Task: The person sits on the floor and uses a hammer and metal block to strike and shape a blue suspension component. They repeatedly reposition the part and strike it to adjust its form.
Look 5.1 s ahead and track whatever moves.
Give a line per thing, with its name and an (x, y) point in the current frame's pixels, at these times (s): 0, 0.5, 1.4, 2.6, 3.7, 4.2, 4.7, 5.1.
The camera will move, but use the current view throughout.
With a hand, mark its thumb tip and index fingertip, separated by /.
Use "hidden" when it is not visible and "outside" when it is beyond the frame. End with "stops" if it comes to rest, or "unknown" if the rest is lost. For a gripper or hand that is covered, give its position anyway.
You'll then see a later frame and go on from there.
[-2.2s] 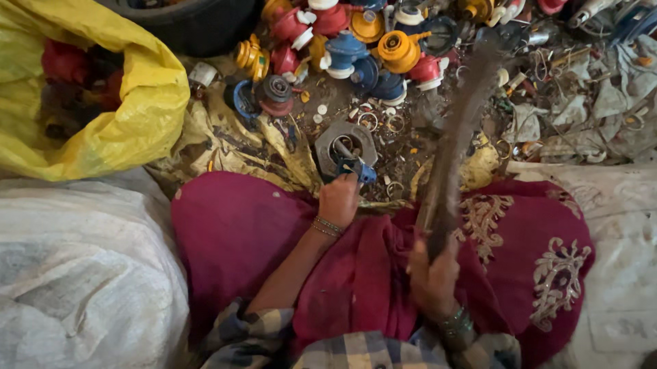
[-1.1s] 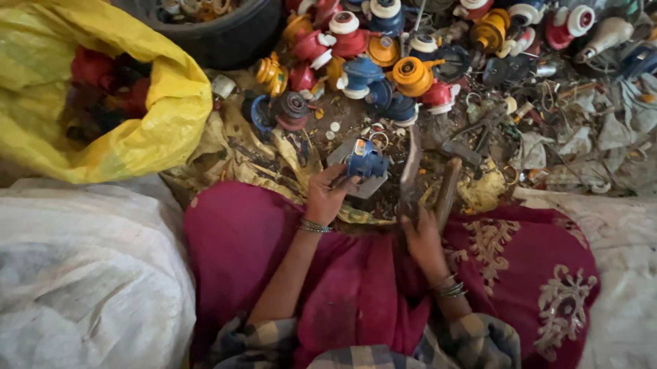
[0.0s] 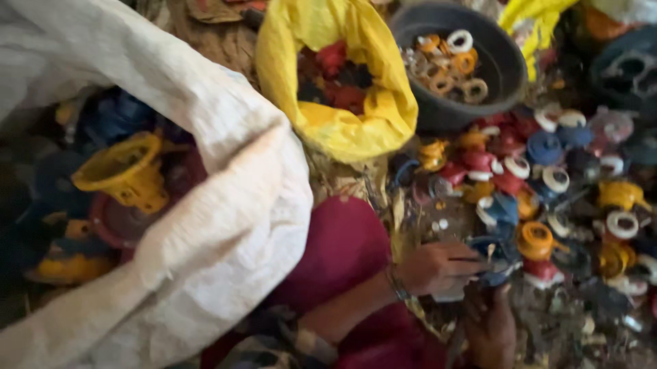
blue regulator housing: (495, 258) (340, 67) hidden hidden hidden hidden hidden hidden
long curved metal blade: (532, 307) (532, 307) (532, 307) (532, 307) (540, 325) (552, 284) stops
wooden-handled hammer: hidden hidden hidden (535, 334) (565, 340) stops
left hand: (473, 283)/(485, 266) (399, 201)/(385, 181) (390, 195)/(391, 186) (436, 247)/(435, 237) (436, 256)/(432, 247) (427, 336)/(446, 335) (416, 345)/(412, 344) (421, 339)/(415, 336)
right hand: (507, 284)/(486, 285) (448, 128)/(431, 128) (604, 68)/outside (534, 329)/(527, 334) (531, 320)/(519, 319) (477, 323)/(478, 317) (489, 315)/(490, 306) (464, 312)/(467, 307)

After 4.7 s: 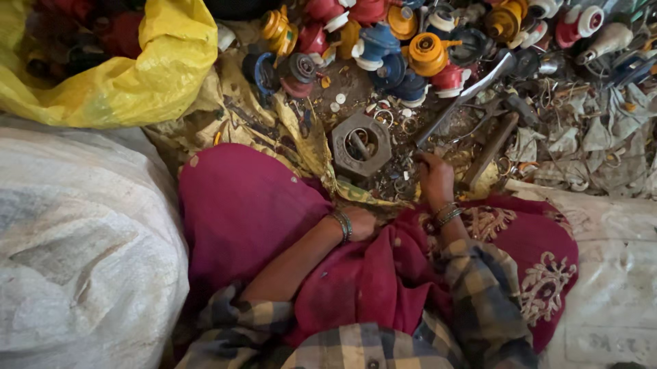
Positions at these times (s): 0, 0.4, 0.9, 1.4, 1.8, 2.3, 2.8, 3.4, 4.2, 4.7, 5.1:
small dark metal piece: hidden hidden (382, 207) (351, 158) (339, 151) (341, 146) (340, 144) (343, 142) (330, 137) (332, 141) (192, 16)
left hand: (373, 231)/(372, 231) (374, 224)/(370, 223) (388, 213)/(383, 205) (361, 154)/(367, 159) (351, 143)/(354, 142) (354, 138)/(359, 139) (352, 136)/(358, 138) (355, 137)/(359, 137) (336, 126)/(346, 130) (342, 135)/(339, 119) (201, 16)/(197, 5)
right hand: (421, 164)/(419, 155) (401, 174)/(402, 168) (399, 172)/(402, 162) (417, 132)/(417, 124) (384, 117)/(370, 104) (421, 113)/(423, 103) (411, 123)/(413, 114) (383, 3)/outside (401, 127)/(402, 116) (409, 116)/(403, 112) (387, 146)/(382, 142)

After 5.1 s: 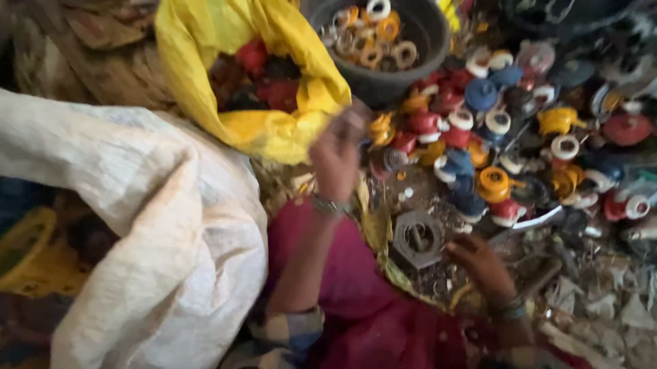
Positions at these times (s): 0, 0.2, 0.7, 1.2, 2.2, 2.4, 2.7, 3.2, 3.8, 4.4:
left hand: (359, 123)/(356, 115) (302, 92)/(255, 68) (347, 153)/(333, 133) (362, 159)/(352, 146) (405, 176)/(396, 155) (404, 178)/(395, 163) (401, 175)/(394, 158) (389, 171)/(378, 152) (343, 157)/(336, 149) (342, 156)/(339, 150)
right hand: (449, 246)/(443, 241) (413, 260)/(409, 260) outside (472, 200)/(475, 195) (471, 230)/(473, 225) (472, 209)/(474, 204) (437, 168)/(435, 163) (426, 136)/(428, 117) (404, 205)/(409, 186) (388, 206)/(388, 195)

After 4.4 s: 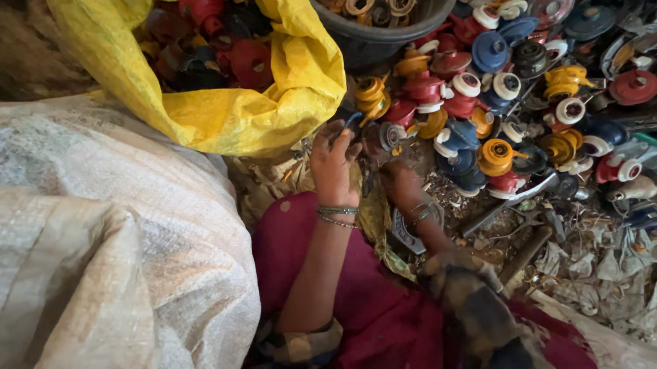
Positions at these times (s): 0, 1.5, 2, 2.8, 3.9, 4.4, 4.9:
left hand: (345, 132)/(340, 124) (345, 132)/(342, 125) (346, 133)/(344, 126) (337, 131)/(334, 123) (335, 133)/(332, 127) (322, 130)/(320, 124) (272, 127)/(278, 123)
right hand: (384, 179)/(384, 166) (423, 155)/(413, 156) (405, 164)/(404, 157) (396, 146)/(398, 139) (425, 172)/(422, 181) (492, 94)/(448, 92) outside/(505, 352)

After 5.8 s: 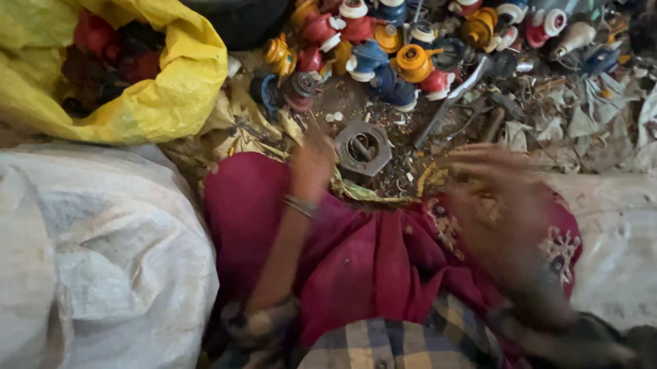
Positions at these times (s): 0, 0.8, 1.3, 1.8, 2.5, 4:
left hand: (326, 150)/(315, 138) (375, 237)/(373, 238) (373, 231)/(374, 229) (373, 226)/(377, 222) (383, 227)/(374, 221) (377, 229)/(373, 227)
right hand: (450, 200)/(450, 183) (395, 185)/(392, 180) (389, 191)/(390, 173) (387, 189)/(388, 176) (412, 172)/(407, 165) (394, 150)/(393, 143)

